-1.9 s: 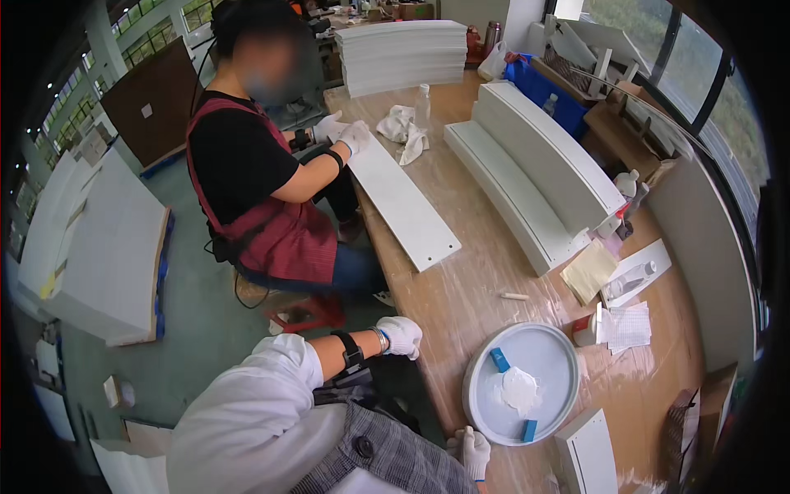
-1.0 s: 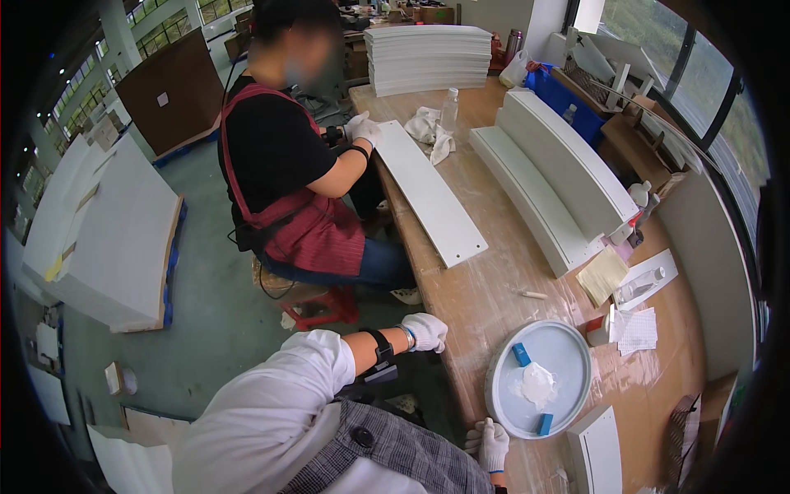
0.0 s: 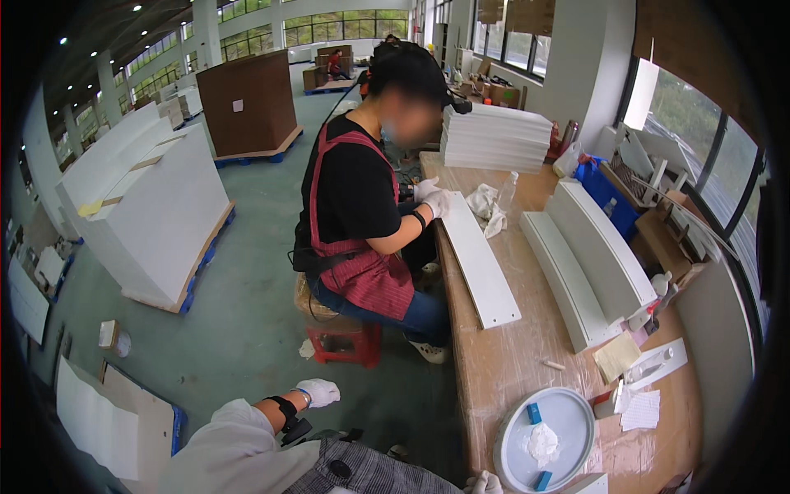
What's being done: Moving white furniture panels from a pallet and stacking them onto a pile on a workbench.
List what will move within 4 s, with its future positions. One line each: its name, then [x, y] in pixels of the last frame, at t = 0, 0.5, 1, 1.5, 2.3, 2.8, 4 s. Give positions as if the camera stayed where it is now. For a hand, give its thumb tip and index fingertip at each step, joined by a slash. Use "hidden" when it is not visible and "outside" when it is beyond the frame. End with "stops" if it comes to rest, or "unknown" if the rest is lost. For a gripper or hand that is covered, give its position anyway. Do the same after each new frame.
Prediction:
left hand: [338, 398]/[336, 396] [330, 419]/[325, 416] [325, 424]/[321, 420] [291, 372]/[266, 354] [287, 377]/[261, 361] [288, 376]/[261, 357] [298, 379]/[280, 367]
right hand: [484, 474]/[476, 476] [471, 474]/[467, 472] [472, 478]/[465, 476] [464, 476]/[462, 472] [464, 477]/[461, 474] [462, 476]/[460, 476] [462, 480]/[461, 486]

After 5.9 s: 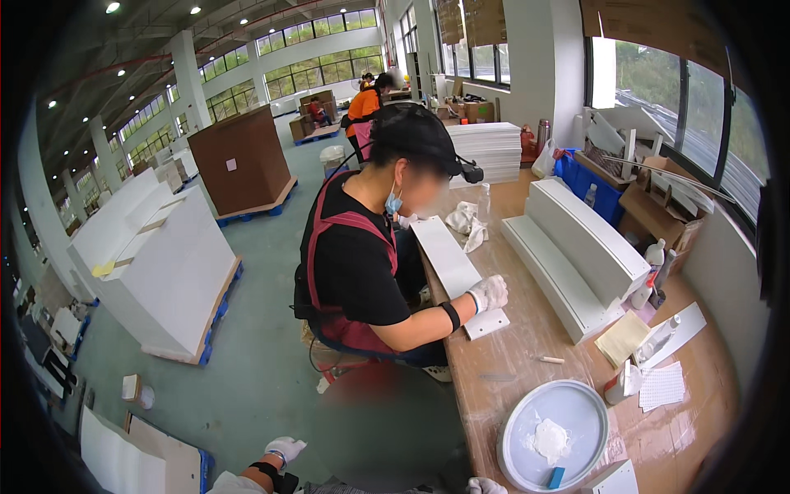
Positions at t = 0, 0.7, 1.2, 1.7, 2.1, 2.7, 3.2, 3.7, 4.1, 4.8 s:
left hand: [306, 444]/[294, 447] [237, 458]/[240, 462] outside outside outside unknown
right hand: [470, 485]/[472, 480] [384, 449]/[389, 447] [273, 403]/[281, 405] [196, 380]/[204, 379] [176, 413]/[184, 411] [145, 437]/[152, 438] [144, 451]/[152, 451] [144, 453]/[154, 453] [144, 462]/[152, 464] [131, 473]/[146, 464]

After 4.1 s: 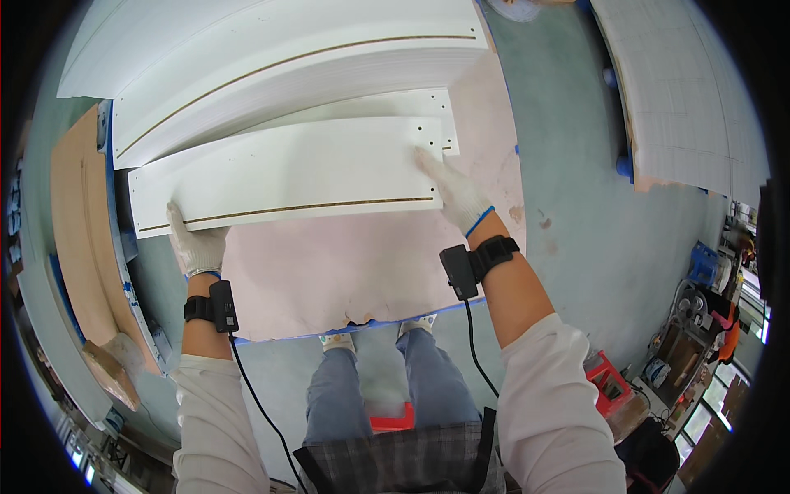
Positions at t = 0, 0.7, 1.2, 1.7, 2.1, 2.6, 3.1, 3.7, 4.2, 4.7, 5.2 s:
bunch of white furniture panels: [290, 170] outside hidden outside outside outside outside outside outside outside outside
left hand: [169, 204]/[189, 189] [265, 463]/[319, 422] unknown
right hand: [420, 156]/[417, 153] outside outside outside outside outside outside outside outside outside outside

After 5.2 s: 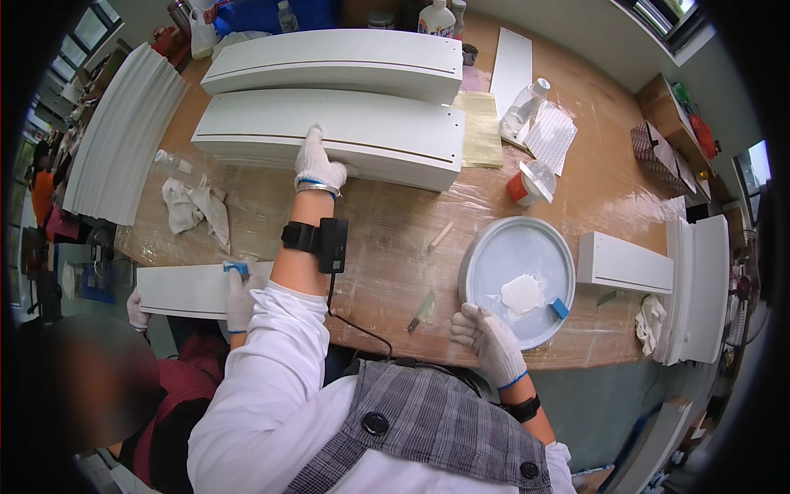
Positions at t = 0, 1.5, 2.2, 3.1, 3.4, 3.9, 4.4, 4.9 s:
left hand: [313, 122]/[323, 127] [366, 178]/[366, 155] [378, 145]/[372, 163] [385, 220]/[398, 222] [381, 242]/[397, 248] [370, 268]/[384, 303] [409, 339]/[428, 363] [384, 421]/[383, 404]
right hand: [479, 310]/[462, 311] [498, 305]/[477, 315] [490, 298]/[470, 306] [477, 299]/[458, 302] [470, 302]/[451, 308] [466, 306]/[447, 312] [494, 341]/[481, 354] [459, 390]/[455, 402]

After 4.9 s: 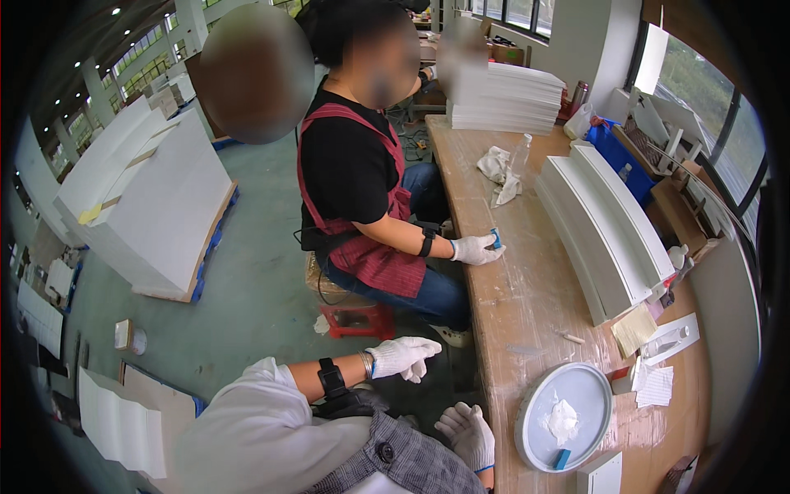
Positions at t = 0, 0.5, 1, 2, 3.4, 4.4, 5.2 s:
left hand: [430, 350]/[437, 350] [321, 358]/[334, 335] [270, 360]/[282, 360] [197, 371]/[187, 368] [148, 361]/[165, 339] [154, 374]/[168, 351] [161, 372]/[179, 362]
right hand: [477, 406]/[459, 412] [388, 372]/[376, 382] [325, 374]/[315, 383] [208, 334]/[193, 356] [197, 389]/[200, 398] [199, 407]/[215, 421] [193, 375]/[198, 392]

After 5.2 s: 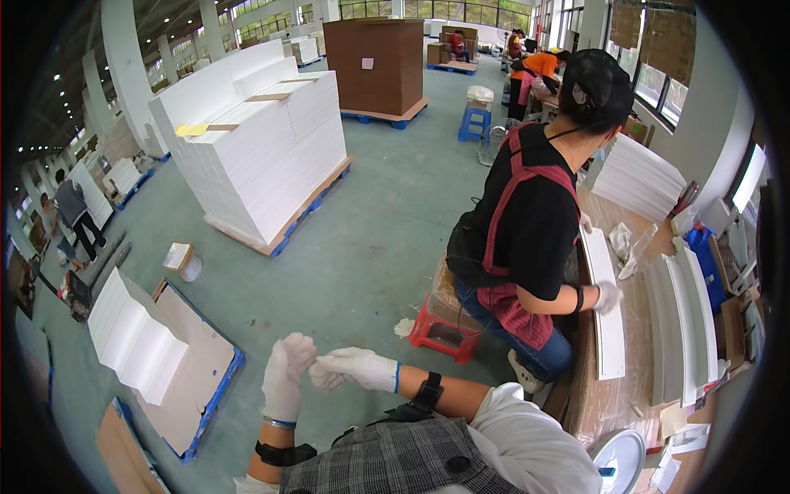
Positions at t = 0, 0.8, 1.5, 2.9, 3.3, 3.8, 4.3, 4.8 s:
white work glove with blue cuff: [358, 369] [351, 373] [253, 374] [258, 381] stops
left hand: [275, 344]/[298, 336] [295, 351]/[307, 349] [191, 352]/[200, 348] [199, 358]/[211, 359] [199, 362]/[214, 368] stops
right hand: [320, 358]/[313, 375] [315, 355]/[293, 360] [372, 373]/[345, 375] [537, 486]/[531, 488] [525, 483]/[521, 490] outside outside outside

